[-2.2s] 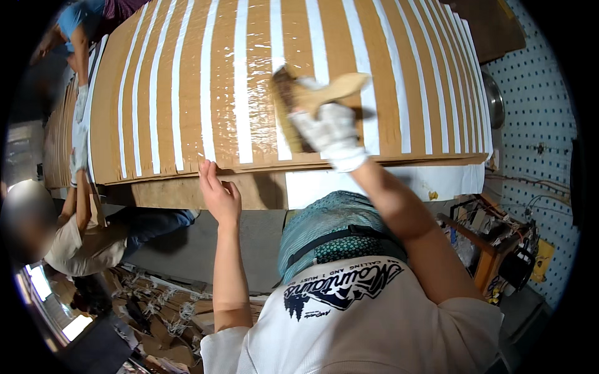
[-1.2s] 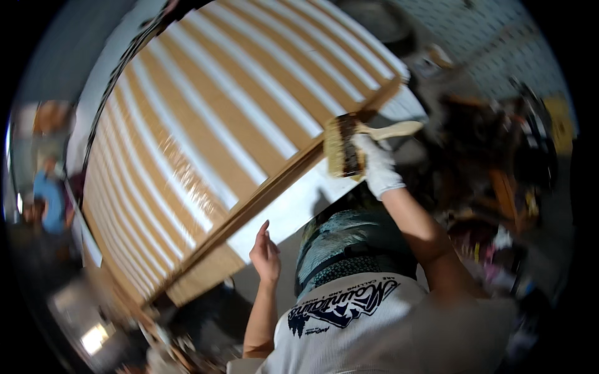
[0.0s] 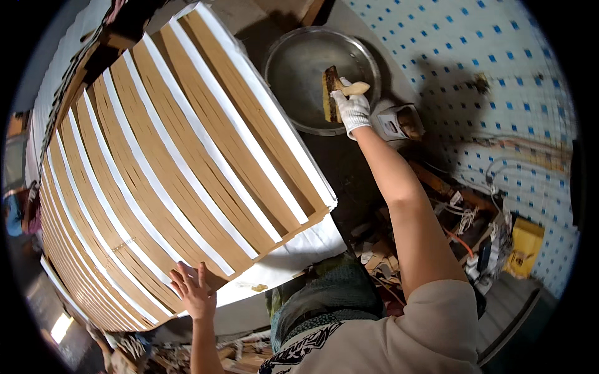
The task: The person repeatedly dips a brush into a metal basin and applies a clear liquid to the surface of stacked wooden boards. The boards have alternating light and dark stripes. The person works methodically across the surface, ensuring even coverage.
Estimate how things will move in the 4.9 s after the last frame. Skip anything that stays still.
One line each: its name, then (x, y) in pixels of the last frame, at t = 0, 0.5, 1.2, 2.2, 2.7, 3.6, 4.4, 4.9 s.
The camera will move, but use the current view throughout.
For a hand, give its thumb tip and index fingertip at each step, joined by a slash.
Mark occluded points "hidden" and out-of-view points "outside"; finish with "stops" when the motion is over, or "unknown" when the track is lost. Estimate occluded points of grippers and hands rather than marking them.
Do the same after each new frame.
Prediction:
wide brush with wooden handle: (337, 93) (346, 89) (357, 90) (114, 281) (69, 191) (47, 144) (104, 269) (129, 311)
left hand: (207, 291)/(200, 263) (216, 296)/(201, 264) (216, 284)/(207, 253) (180, 322)/(164, 313) (190, 329)/(179, 315) (193, 337)/(185, 322) (182, 325)/(165, 312) (151, 328)/(142, 327)
right hand: (336, 91)/(343, 81) (351, 80)/(350, 81) (375, 83)/(370, 91) (117, 286)/(112, 274) (71, 199)/(71, 181) (48, 149)/(49, 132) (114, 277)/(107, 268) (132, 310)/(122, 308)

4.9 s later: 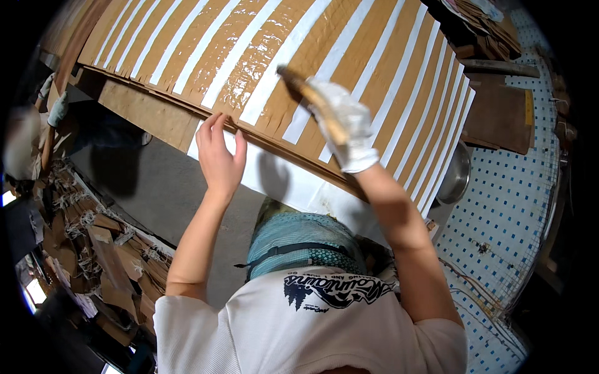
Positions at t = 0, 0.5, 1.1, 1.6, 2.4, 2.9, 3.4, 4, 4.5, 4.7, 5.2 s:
wide brush with wooden handle: (307, 95) (321, 131) (334, 136) (397, 7) (361, 119) (352, 147) (351, 165) (396, 32) outside outside outside
left hand: (235, 133)/(227, 116) (258, 129)/(231, 124) (266, 139)/(232, 137) (257, 158)/(218, 129) (262, 149)/(215, 127) (262, 136)/(229, 135) (266, 134)/(229, 141) (258, 150)/(226, 129) (250, 159)/(218, 144) (254, 160)/(220, 148) (262, 156)/(227, 144)
right hand: (318, 103)/(314, 84) (329, 132)/(327, 114) (343, 145)/(345, 138) (396, 13)/(404, 18) (372, 116)/(366, 103) (365, 148)/(363, 136) (361, 161)/(357, 151) (396, 43)/(408, 46) (416, 0)/(426, 8) outside/(428, 1) outside

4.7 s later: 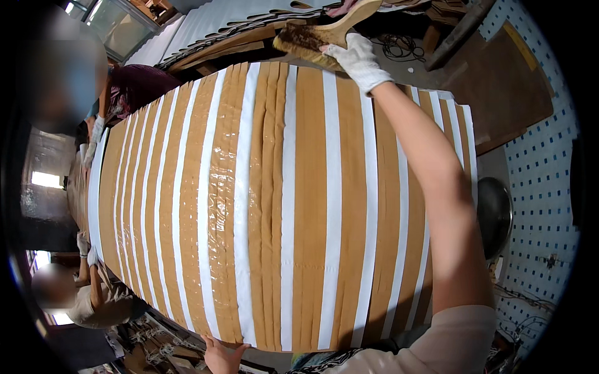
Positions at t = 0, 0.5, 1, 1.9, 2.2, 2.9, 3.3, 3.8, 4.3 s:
wide brush with wooden handle: (318, 38) (279, 47) (246, 63) (166, 115) (254, 79) (150, 141) (255, 132) (253, 163) (298, 196)
left hand: (246, 346)/(219, 341) (248, 345)/(221, 340) (251, 346)/(211, 335) (255, 347)/(211, 334) (251, 344)/(212, 334) (259, 345)/(214, 334) (255, 341)/(211, 330) stops
right hand: (316, 55)/(340, 54) (284, 61)/(293, 49) (254, 61)/(267, 49) (160, 117)/(171, 109) (249, 78)/(263, 74) (154, 148)/(162, 145) (250, 136)/(263, 120) (243, 167)/(251, 153) (291, 201)/(304, 177)

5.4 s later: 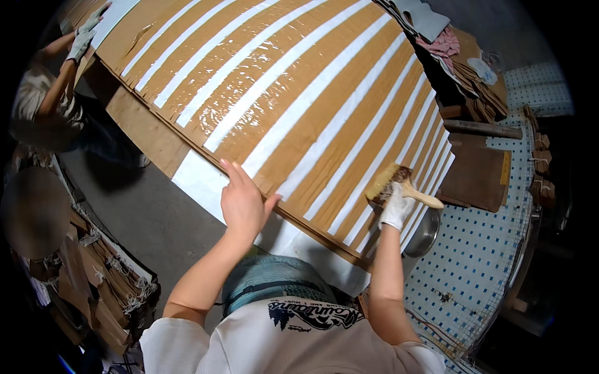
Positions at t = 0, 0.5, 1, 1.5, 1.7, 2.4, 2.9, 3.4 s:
wide brush with wooden handle: (397, 186) (258, 58) (369, 183) (288, 142) (341, 184) (389, 227) (329, 237) (335, 239)
left hand: (274, 201)/(234, 166) (206, 156)/(202, 133) (195, 162)/(203, 133) (185, 156)/(198, 133) (183, 155)/(196, 132) (263, 196)/(235, 164) (274, 198)/(233, 163) (282, 202)/(235, 165)
right hand: (396, 180)/(411, 175) (253, 58)/(276, 38) (365, 180)/(383, 168) (278, 150)/(293, 137) (332, 190)/(351, 174) (385, 228)/(392, 220) (335, 232)/(334, 223) (343, 232)/(336, 226)

